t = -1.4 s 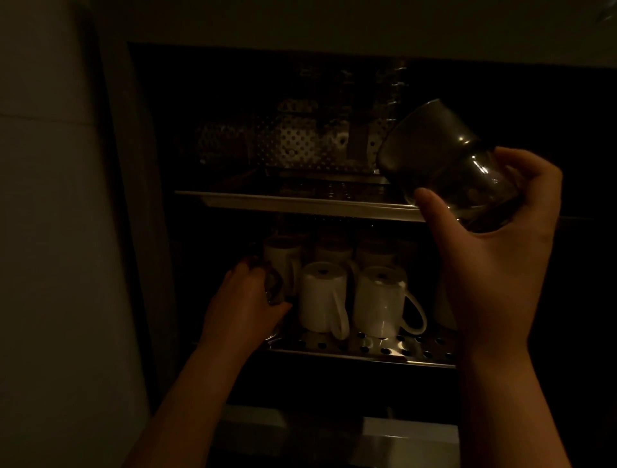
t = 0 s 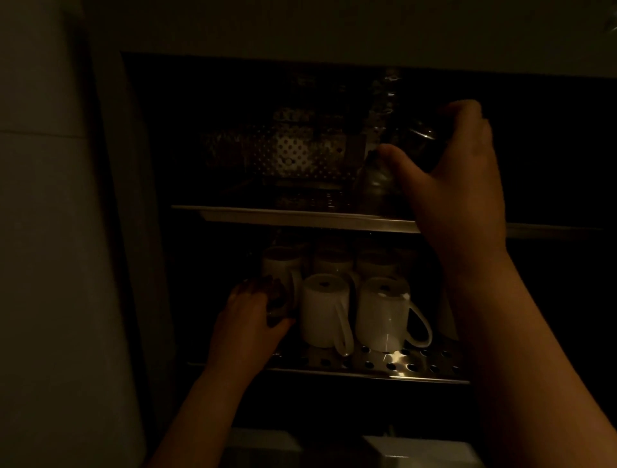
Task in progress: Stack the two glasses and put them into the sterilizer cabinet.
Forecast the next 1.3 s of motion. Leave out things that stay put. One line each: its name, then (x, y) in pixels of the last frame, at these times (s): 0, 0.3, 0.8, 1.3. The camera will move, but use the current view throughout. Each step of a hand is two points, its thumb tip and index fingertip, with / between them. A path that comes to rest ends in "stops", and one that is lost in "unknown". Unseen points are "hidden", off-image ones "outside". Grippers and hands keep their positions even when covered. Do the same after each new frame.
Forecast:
smoky glass tumbler: (402, 159) (386, 170) stops
left hand: (292, 313)/(281, 287) (293, 313)/(282, 288) (295, 332)/(271, 297) (310, 408)/(289, 358)
right hand: (383, 143)/(439, 107) (365, 146)/(401, 118) (382, 211)/(421, 162) (499, 441)/(536, 364)

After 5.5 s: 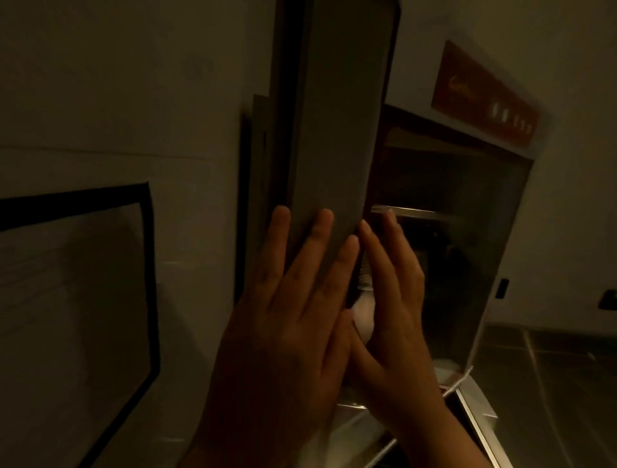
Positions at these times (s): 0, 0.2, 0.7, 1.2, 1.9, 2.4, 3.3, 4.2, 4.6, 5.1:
sterilizer glass door with red control panel: (410, 222) (393, 231) (374, 229) (355, 278) stops
sterilizer glass door with recessed silver handle: (479, 425) (479, 425) (479, 425) (479, 425) outside outside outside (338, 467) (344, 438) (342, 442)
left hand: (351, 306)/(347, 234) (322, 288)/(318, 232) (318, 296)/(311, 253) (316, 298)/(312, 263) (406, 395)/(396, 350) outside outside/(450, 461) (307, 416)/(311, 382) (298, 409)/(295, 372) (303, 403)/(296, 363)
right hand: (325, 303)/(362, 225) (313, 304)/(340, 236) (332, 313)/(341, 264) (347, 319)/(344, 275) outside/(498, 437) outside outside (321, 426)/(331, 384) (328, 422)/(325, 375) (328, 410)/(323, 366)

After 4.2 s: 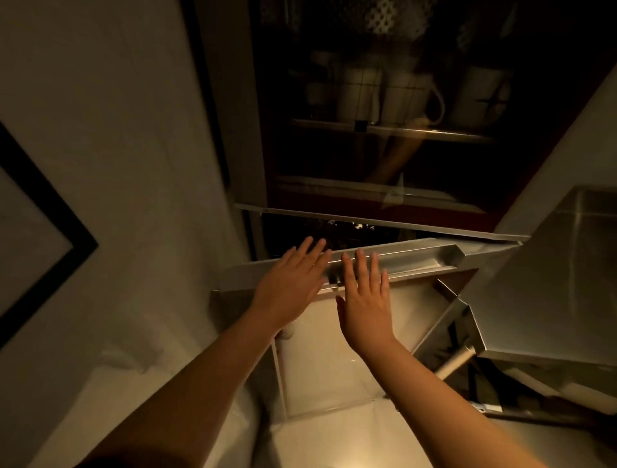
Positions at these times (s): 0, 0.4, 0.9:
sterilizer glass door with recessed silver handle: (352, 328) (361, 301) (359, 303)
left hand: (320, 283)/(325, 250) (312, 275)/(308, 240) (319, 268)/(310, 230)
right hand: (336, 292)/(349, 254) (345, 287)/(343, 243) (346, 275)/(341, 233)

